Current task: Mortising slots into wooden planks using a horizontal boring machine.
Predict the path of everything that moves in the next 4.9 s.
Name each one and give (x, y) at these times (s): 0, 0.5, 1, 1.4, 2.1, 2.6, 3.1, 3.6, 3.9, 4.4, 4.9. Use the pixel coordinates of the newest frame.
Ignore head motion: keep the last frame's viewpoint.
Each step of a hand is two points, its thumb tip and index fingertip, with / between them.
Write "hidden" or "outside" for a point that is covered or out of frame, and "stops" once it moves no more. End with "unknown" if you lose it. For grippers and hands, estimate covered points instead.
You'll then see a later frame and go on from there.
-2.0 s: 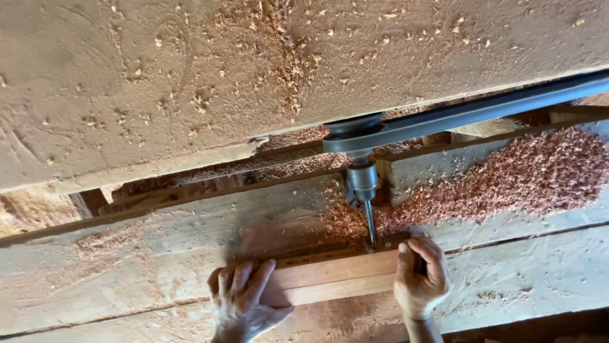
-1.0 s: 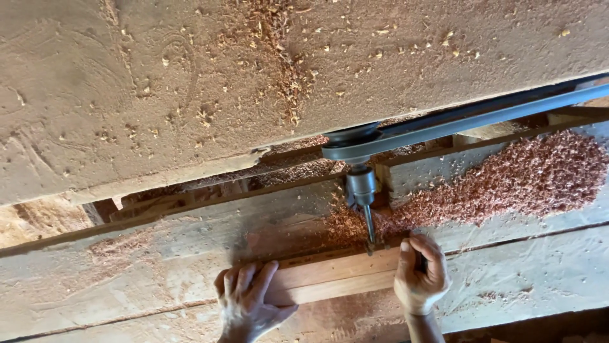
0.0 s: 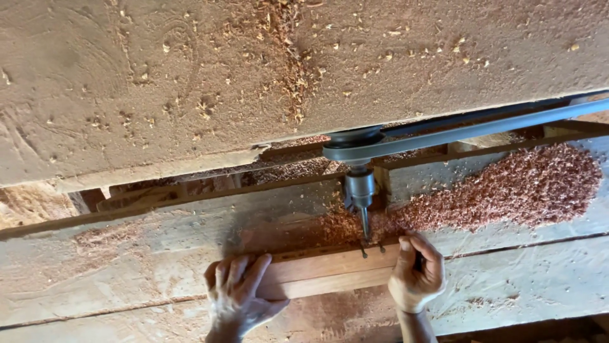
reddish wooden plank with slots: (325, 272) (328, 271) (330, 278) (332, 272) (332, 279) (332, 272) (333, 290) (332, 289) (331, 278) stops
left hand: (290, 288)/(267, 255) (288, 288)/(269, 253) (303, 290)/(273, 255) (304, 289)/(272, 252) (300, 290)/(274, 257) (301, 284)/(271, 254) (303, 301)/(268, 281) (303, 307)/(266, 278) (298, 290)/(269, 260) (295, 292)/(267, 261) (295, 289)/(265, 263)
right hand: (404, 244)/(411, 242) (400, 244)/(411, 235) (396, 258)/(404, 252) (400, 240)/(404, 237) (399, 254)/(408, 247) (399, 241)/(405, 236) (404, 271)/(412, 263) (397, 263)/(403, 255) (397, 251)/(401, 245) (393, 253)/(398, 250) (393, 255)/(397, 253)

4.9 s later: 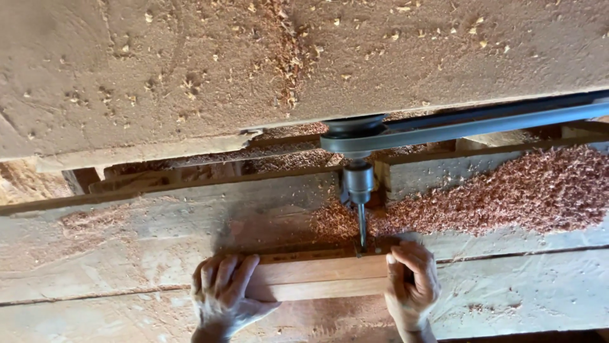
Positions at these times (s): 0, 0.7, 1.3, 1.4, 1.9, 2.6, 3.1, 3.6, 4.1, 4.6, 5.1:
reddish wooden plank with slots: (317, 276) (317, 272) (313, 282) (313, 282) (310, 281) (306, 278) (307, 274) (306, 271) (305, 268) (312, 280) (313, 276)
left hand: (284, 285)/(254, 257) (285, 285)/(252, 254) (281, 295)/(251, 262) (282, 296)/(250, 261) (269, 294)/(250, 260) (273, 291)/(249, 257) (274, 292)/(248, 256) (277, 288)/(248, 250) (273, 280)/(246, 250) (280, 294)/(249, 256) (276, 290)/(253, 251)
right hand: (388, 255)/(393, 254) (395, 241)/(393, 240) (387, 264)/(397, 256) (388, 262)/(396, 255) (384, 257)/(393, 251) (385, 252)/(390, 250) (400, 251)/(414, 242) (398, 246)/(408, 237) (396, 240)/(403, 231) (388, 263)/(391, 255) (386, 257)/(396, 250)

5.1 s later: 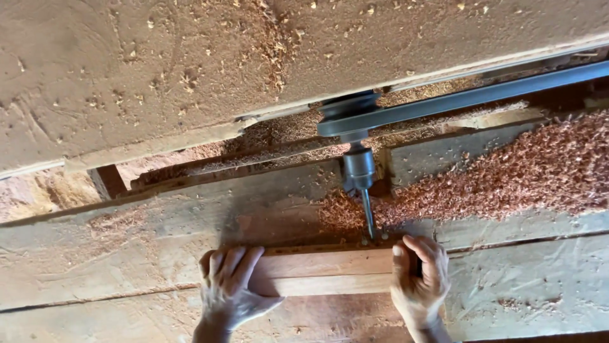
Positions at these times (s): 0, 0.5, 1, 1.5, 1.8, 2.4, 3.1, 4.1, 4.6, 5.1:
reddish wooden plank with slots: (322, 272) (319, 264) (323, 272) (324, 270) (324, 270) (324, 269) (321, 266) (326, 267) (325, 262) (320, 259)
left hand: (287, 290)/(260, 248) (293, 288)/(257, 247) (296, 290)/(259, 249) (290, 286)/(262, 250) (291, 287)/(261, 249) (296, 290)/(260, 252) (296, 288)/(255, 250) (299, 291)/(261, 252) (301, 288)/(260, 250) (299, 284)/(256, 247)
right hand: (396, 249)/(405, 241) (395, 234)/(406, 227) (394, 255)/(406, 247) (395, 244)/(402, 239) (395, 242)/(403, 238) (411, 245)/(405, 238) (396, 240)/(396, 232) (425, 254)/(404, 236) (423, 250)/(401, 235) (416, 240)/(396, 224)

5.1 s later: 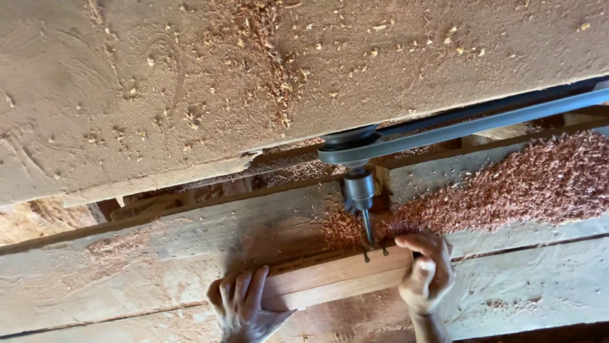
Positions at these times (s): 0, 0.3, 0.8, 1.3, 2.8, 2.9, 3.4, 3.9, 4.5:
left hand: (309, 300)/(265, 268) (298, 292)/(266, 268) (299, 297)/(272, 265) (303, 302)/(265, 268) (304, 299)/(265, 264) (303, 296)/(265, 263) (299, 296)/(263, 263) (300, 296)/(268, 261) (304, 295)/(267, 263)
right hand: (422, 261)/(400, 243) (417, 264)/(401, 241) (416, 254)/(409, 251) (405, 266)/(399, 263) (403, 256)/(404, 262) (403, 254)/(402, 259) (405, 250)/(402, 255) (409, 252)/(406, 258) (408, 256)/(405, 260)

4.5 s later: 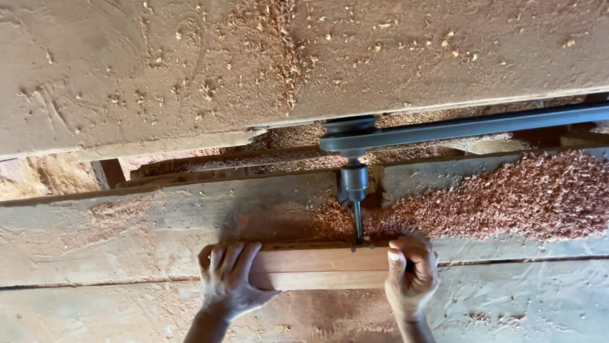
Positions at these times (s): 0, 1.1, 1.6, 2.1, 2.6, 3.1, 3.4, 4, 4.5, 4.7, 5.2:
reddish wooden plank with slots: (319, 267) (324, 267) (322, 265) (313, 270) (316, 286) (309, 279) (307, 275) (304, 271) stops
left hand: (289, 283)/(257, 245) (299, 287)/(265, 241) (297, 278)/(262, 240) (284, 283)/(250, 249) (287, 297)/(252, 264) (285, 297)/(250, 259) (280, 290)/(250, 253) (276, 282)/(249, 250) stops
right hand: (394, 249)/(391, 254) (394, 248)/(398, 251) (397, 247)/(399, 248) (389, 246)/(389, 246) (409, 283)/(404, 279) (387, 264)/(388, 258) (386, 260)/(388, 256) (393, 257)/(387, 254) stops

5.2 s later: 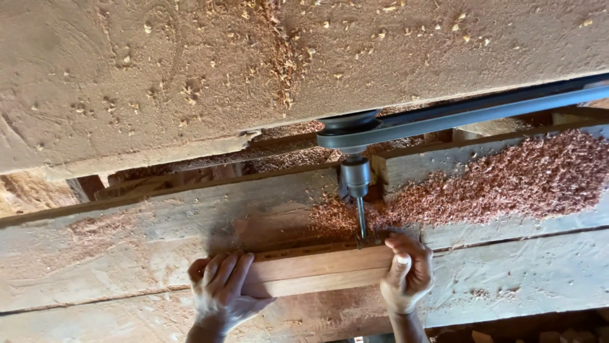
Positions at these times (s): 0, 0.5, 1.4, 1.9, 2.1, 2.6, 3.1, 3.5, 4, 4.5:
left hand: (280, 287)/(250, 255) (280, 292)/(249, 254) (277, 286)/(248, 252) (276, 284)/(246, 251) (276, 282)/(247, 250) (275, 277)/(246, 248) (276, 274)/(247, 248) (287, 287)/(251, 251) (285, 284)/(254, 252) (271, 278)/(255, 253)
right hand: (400, 252)/(393, 246) (400, 253)/(393, 249) (403, 255)/(400, 243) (403, 250)/(402, 242) (403, 249)/(402, 240) (407, 245)/(403, 237) (398, 239)/(403, 228) (389, 241)/(393, 233) (394, 233)/(399, 228) (394, 239)/(399, 231)

